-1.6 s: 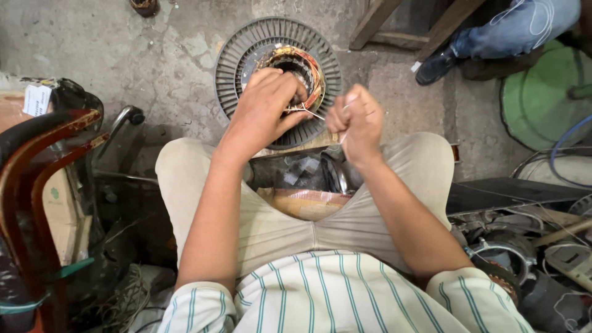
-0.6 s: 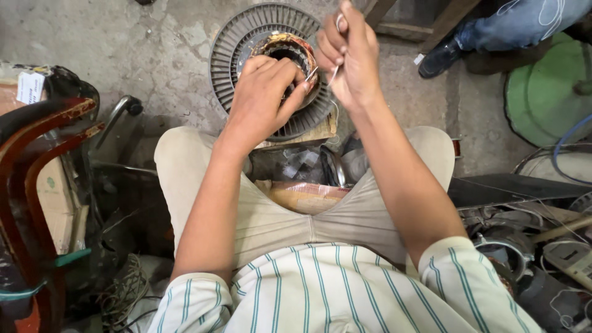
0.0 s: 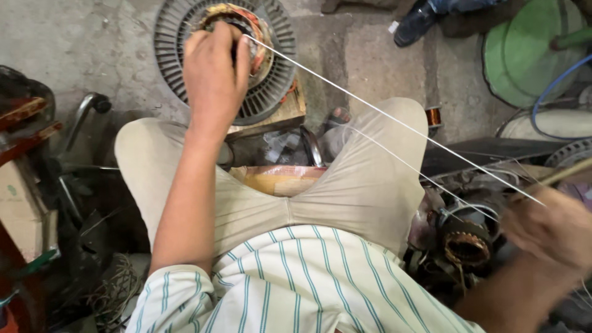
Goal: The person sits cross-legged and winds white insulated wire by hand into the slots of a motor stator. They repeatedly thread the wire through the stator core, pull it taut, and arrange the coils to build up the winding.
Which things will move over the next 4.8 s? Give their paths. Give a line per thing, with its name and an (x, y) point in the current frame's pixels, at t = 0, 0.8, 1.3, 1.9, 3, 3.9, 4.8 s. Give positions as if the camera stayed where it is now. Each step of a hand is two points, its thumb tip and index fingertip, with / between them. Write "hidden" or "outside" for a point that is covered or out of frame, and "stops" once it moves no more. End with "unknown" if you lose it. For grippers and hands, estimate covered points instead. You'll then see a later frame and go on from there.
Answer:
white insulated wire: (393, 118) (351, 65) (347, 82) (343, 85) (355, 88) (361, 88) (322, 65)
left hand: (242, 42)/(235, 43) (237, 38)/(234, 39) (238, 46)/(235, 45) (243, 47)/(234, 52) (243, 41)/(235, 45) (254, 37)/(242, 35) (252, 38)/(244, 24)
right hand: (531, 190)/(518, 205) (363, 152)/(358, 141) (342, 141)/(346, 137) (334, 130)/(334, 126) (316, 114)/(321, 116) (306, 88)/(300, 94) (327, 92)/(318, 92)

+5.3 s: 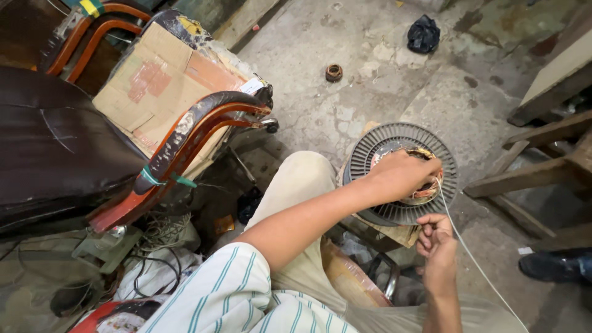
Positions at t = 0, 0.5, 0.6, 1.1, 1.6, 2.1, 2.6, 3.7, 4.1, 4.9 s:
white insulated wire: (472, 257) (480, 250) (479, 252) (473, 254) (492, 258) (492, 268) stops
left hand: (429, 183)/(432, 173) (441, 178)/(433, 172) (439, 178)/(433, 171) (420, 181)/(438, 175) (437, 184)/(452, 179) (429, 183)/(437, 173) (429, 181)/(434, 176) stops
right hand: (440, 229)/(422, 224) (440, 219)/(435, 214) (440, 220)/(437, 220) (412, 222)/(410, 217) (424, 228)/(425, 229) (422, 223)/(425, 221) (418, 221)/(423, 225) (419, 219)/(425, 220) (416, 216)/(421, 224) (419, 217)/(420, 220)

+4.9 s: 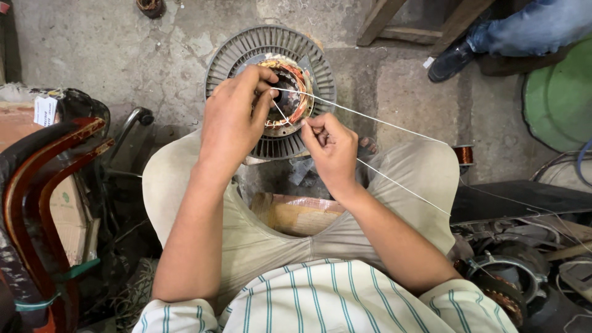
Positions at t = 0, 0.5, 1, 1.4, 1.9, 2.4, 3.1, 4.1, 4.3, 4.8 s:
white insulated wire: (388, 124) (386, 125) (366, 110) (338, 97) (329, 92) (354, 98) (390, 108) (377, 108) (378, 108) (369, 106)
left hand: (271, 94)/(267, 80) (272, 95)/(269, 84) (267, 92)/(264, 78) (260, 93)/(260, 82) (259, 95)/(259, 80) (294, 122)/(298, 104) (281, 107)/(273, 116) (276, 90)/(267, 86) (276, 82)/(264, 82) (269, 88)/(265, 86)
right hand: (303, 125)/(307, 127) (303, 128)/(307, 126) (304, 131)/(307, 128) (299, 133)/(300, 127) (301, 134)/(310, 131) (325, 134)/(330, 131) (329, 144)/(336, 137) (304, 124)/(308, 116) (299, 126)/(307, 116) (316, 134)/(305, 118)

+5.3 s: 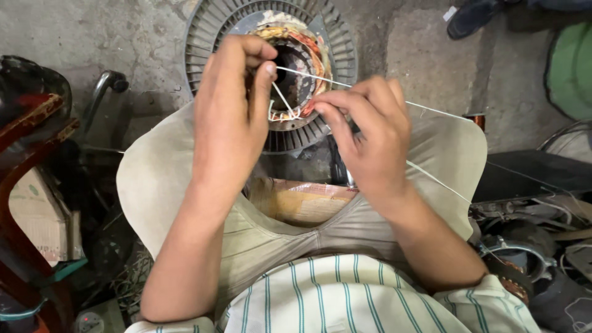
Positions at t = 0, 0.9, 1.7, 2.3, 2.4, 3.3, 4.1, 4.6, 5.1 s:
white insulated wire: (416, 105) (360, 173) (391, 165) (395, 179) (322, 134) (310, 122) (361, 167) (372, 147) (332, 132)
left hand: (268, 67)/(262, 61) (271, 66)/(261, 52) (274, 59)/(268, 51) (286, 60)/(287, 49) (285, 62)/(284, 53) (305, 86)/(297, 70) (300, 118)/(299, 84) (302, 116)/(292, 98) (301, 115)/(286, 96)
right hand: (318, 107)/(321, 97) (292, 86)/(303, 76) (531, 271)/(545, 277) (311, 123)/(324, 113) (330, 138)/(333, 136) (312, 125)/(325, 104) (402, 195)/(405, 209) (506, 169)/(467, 188) (339, 135)/(347, 134)

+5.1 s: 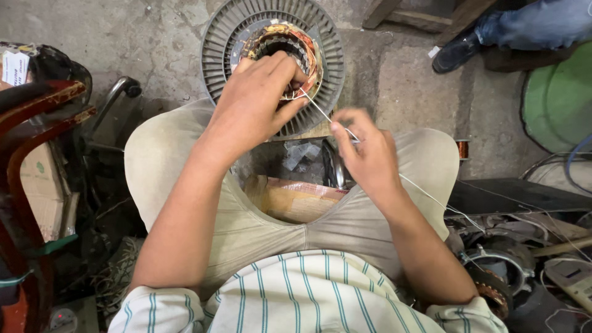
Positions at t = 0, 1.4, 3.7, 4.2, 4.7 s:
white insulated wire: (333, 123) (329, 67) outside (397, 104) (351, 80)
left hand: (308, 103)/(298, 84) (311, 90)/(297, 84) unknown
right hand: (338, 130)/(345, 130) (348, 36)/(364, 64) outside (436, 210)/(440, 198) (408, 200)/(407, 196)

